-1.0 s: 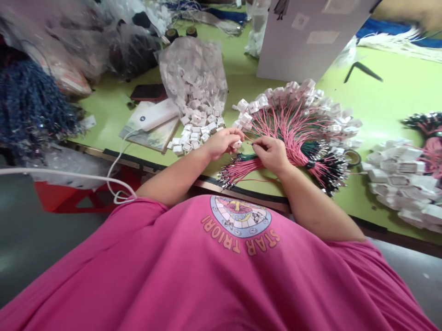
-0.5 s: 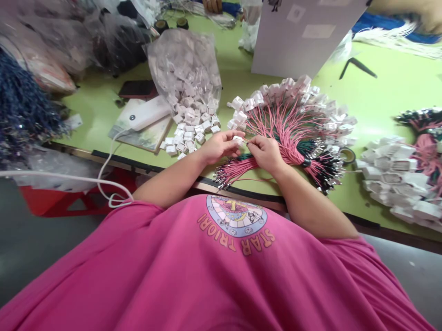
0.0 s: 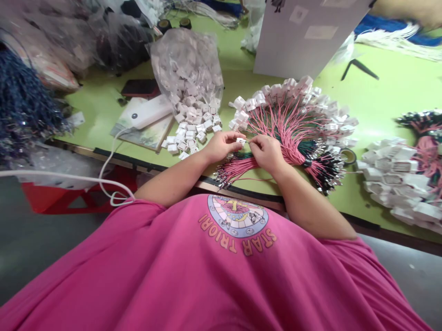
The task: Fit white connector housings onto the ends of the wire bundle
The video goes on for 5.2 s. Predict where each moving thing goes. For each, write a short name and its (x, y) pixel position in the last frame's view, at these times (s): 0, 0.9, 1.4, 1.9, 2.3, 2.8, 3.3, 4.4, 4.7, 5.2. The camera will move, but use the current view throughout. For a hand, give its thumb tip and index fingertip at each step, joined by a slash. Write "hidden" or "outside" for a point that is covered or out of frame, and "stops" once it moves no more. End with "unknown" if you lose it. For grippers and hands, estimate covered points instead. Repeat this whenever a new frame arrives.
white connector housing: (241, 142) (239, 138) (240, 139) (241, 139) (243, 142) (242, 144) (242, 142) (236, 120) hidden hidden
white connector housing: hidden hidden hidden hidden hidden hidden hidden hidden (207, 116) (231, 132)
left hand: (246, 147)/(247, 140) (242, 141)/(242, 136) (243, 139)/(243, 135) (245, 142)/(244, 135) (247, 148)/(246, 138) (247, 151)/(246, 139) (246, 145)/(245, 140) (240, 128)/(244, 116) (212, 123)/(213, 113) (230, 138)/(231, 130)
right hand: (251, 145)/(247, 148) (246, 168)/(242, 167) (253, 141)/(252, 145) (251, 142)/(256, 150) (251, 144)/(255, 152) (250, 144)/(254, 152) (251, 144)/(248, 149) (248, 159)/(247, 162) (248, 152)/(248, 153) (253, 145)/(251, 146)

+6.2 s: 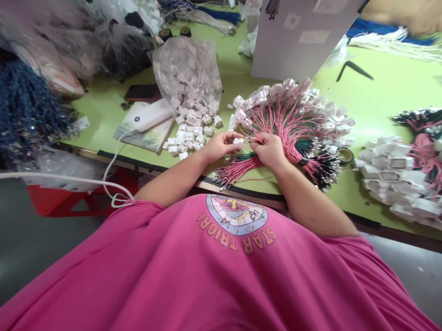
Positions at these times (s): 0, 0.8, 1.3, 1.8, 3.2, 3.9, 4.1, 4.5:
white connector housing: (238, 142) (238, 143) (240, 142) (237, 140) (243, 121) hidden hidden hidden
white connector housing: (218, 121) (218, 121) (218, 121) (218, 121) hidden (219, 121) (221, 118) (236, 144)
left hand: (244, 148)/(243, 139) (243, 149)/(243, 141) (245, 148)/(245, 141) (240, 144)/(240, 136) (242, 126)/(245, 117) (217, 128)/(222, 120) (218, 127)/(224, 120) (239, 143)/(239, 136)
right hand: (253, 144)/(255, 148) (248, 145)/(250, 151) (247, 144)/(248, 147) (254, 141)/(253, 145) (244, 151)/(239, 151) (246, 147)/(243, 147) (247, 147)/(246, 148) (249, 143)/(248, 145)

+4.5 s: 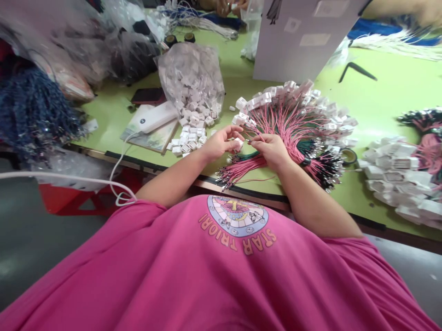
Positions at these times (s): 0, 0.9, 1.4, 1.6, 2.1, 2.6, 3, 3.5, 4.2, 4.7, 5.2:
white connector housing: (238, 144) (240, 145) (240, 146) (241, 146) (236, 141) (236, 141) (236, 142) (236, 144) (238, 146) (238, 145) (240, 113)
left hand: (241, 144)/(241, 136) (245, 150)/(242, 142) (245, 153)/(243, 145) (245, 151)/(243, 145) (241, 142)/(238, 138) (238, 141)/(237, 137) (239, 142)/(237, 137) (239, 139)/(237, 141) (240, 145)/(238, 142) (243, 147)/(238, 142) (242, 117)/(244, 109)
right hand: (251, 143)/(250, 146) (249, 145)/(252, 150) (248, 148)/(250, 153) (247, 148)/(250, 153) (250, 145)/(248, 141) (250, 145)/(249, 149) (248, 146)/(248, 151) (249, 150)/(248, 155) (246, 150)/(247, 154) (245, 149)/(245, 152) (243, 157)/(243, 158)

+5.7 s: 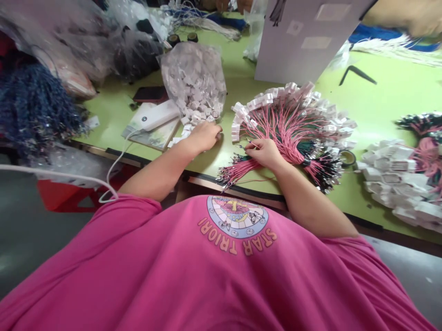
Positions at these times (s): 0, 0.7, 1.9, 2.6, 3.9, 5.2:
white connector housing: (219, 134) (237, 140) (240, 148) (237, 141) (239, 145) (233, 129)
left hand: (217, 139)/(219, 134) (242, 151)/(245, 136) (246, 155)/(245, 146) (241, 143)/(240, 136) (243, 154)/(242, 145) (237, 137)/(239, 130)
right hand: (247, 151)/(243, 151) (250, 144)/(247, 146) (249, 150)/(247, 155) (252, 145)/(248, 148) (247, 153)/(252, 155) (251, 144)/(244, 140)

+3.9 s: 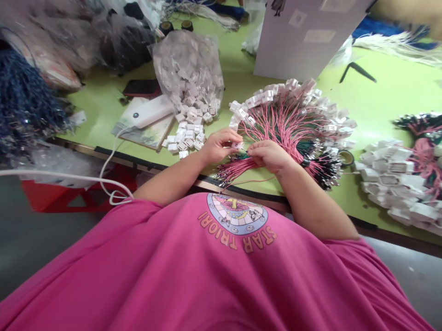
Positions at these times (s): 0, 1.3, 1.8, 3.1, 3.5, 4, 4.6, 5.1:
white connector housing: (238, 145) (232, 128) (234, 129) (234, 129) hidden hidden hidden hidden
handful of white connector housings: hidden hidden hidden (198, 135) (233, 142) (236, 144) (237, 143) (241, 147)
left hand: (243, 154)/(241, 145) (236, 137)/(238, 128) (226, 132)/(233, 113) (197, 121)/(203, 124) (239, 138)/(243, 134) (238, 139)/(242, 136) (241, 145)/(241, 140) (242, 149)/(243, 143)
right hand: (247, 153)/(252, 156) (250, 144)/(244, 139) (246, 159)/(244, 162) (245, 148)/(242, 149) (252, 143)/(250, 145) (251, 144)/(249, 148) (250, 145)/(249, 151) (247, 147)/(245, 151)

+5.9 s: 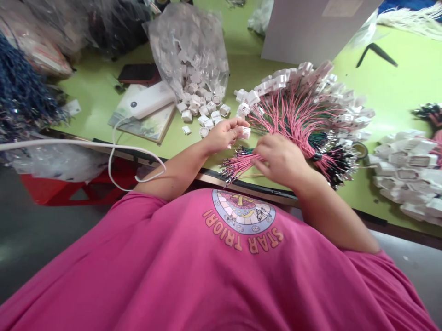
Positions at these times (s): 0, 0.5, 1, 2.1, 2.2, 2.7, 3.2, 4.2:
left hand: (245, 128)/(248, 127) (244, 124)/(248, 125) (248, 127)/(250, 126) (250, 128)/(246, 136) (250, 127)/(246, 136) (249, 126)/(246, 138) (249, 124)/(244, 136) (253, 130)/(250, 134)
right hand: (251, 160)/(254, 158) (235, 176)/(229, 181) (256, 137)/(255, 143) (256, 143)/(255, 148) (256, 142)/(255, 148) (255, 142)/(255, 148) (253, 139)/(251, 142) (253, 141)/(250, 144)

